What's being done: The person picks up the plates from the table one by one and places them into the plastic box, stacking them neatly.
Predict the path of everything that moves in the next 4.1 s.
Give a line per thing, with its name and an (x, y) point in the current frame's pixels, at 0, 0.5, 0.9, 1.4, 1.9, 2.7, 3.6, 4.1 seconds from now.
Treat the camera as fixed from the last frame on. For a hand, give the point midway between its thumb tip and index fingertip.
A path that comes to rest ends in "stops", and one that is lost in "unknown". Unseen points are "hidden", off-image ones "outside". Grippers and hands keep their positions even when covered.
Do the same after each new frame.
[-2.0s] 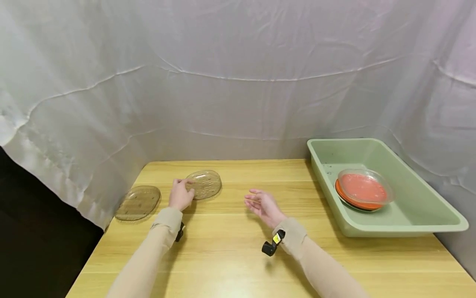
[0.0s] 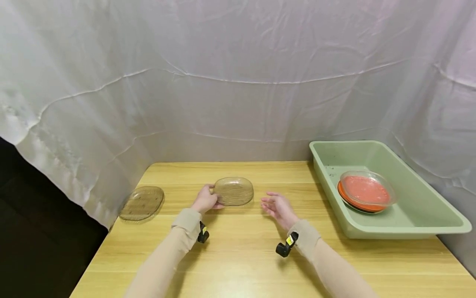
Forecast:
ribbed translucent brown plate: (233, 191) (251, 190) (258, 190) (262, 190) (266, 195) (274, 191) (303, 172) (334, 161)
left hand: (219, 191) (234, 189) (241, 188) (245, 189) (252, 193) (248, 184) (270, 181) (295, 185)
right hand: (269, 197) (279, 193) (282, 187) (282, 186) (282, 192) (288, 189) (318, 169) (346, 159)

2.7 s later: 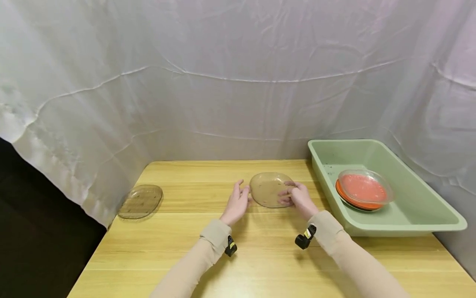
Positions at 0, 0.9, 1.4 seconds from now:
ribbed translucent brown plate: (272, 190) (301, 171) (333, 160)
left hand: (247, 182) (269, 180) (293, 184)
right hand: (287, 187) (317, 167) (345, 157)

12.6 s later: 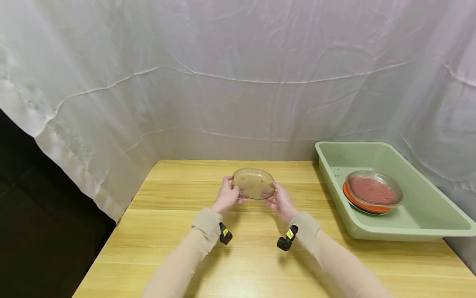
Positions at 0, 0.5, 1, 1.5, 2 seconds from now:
dotted translucent brown plate: (253, 184) (262, 184) (269, 180) (281, 173) (299, 164)
left hand: (237, 182) (246, 182) (250, 178) (254, 178) (263, 184)
right hand: (271, 184) (274, 185) (283, 181) (296, 174) (315, 166)

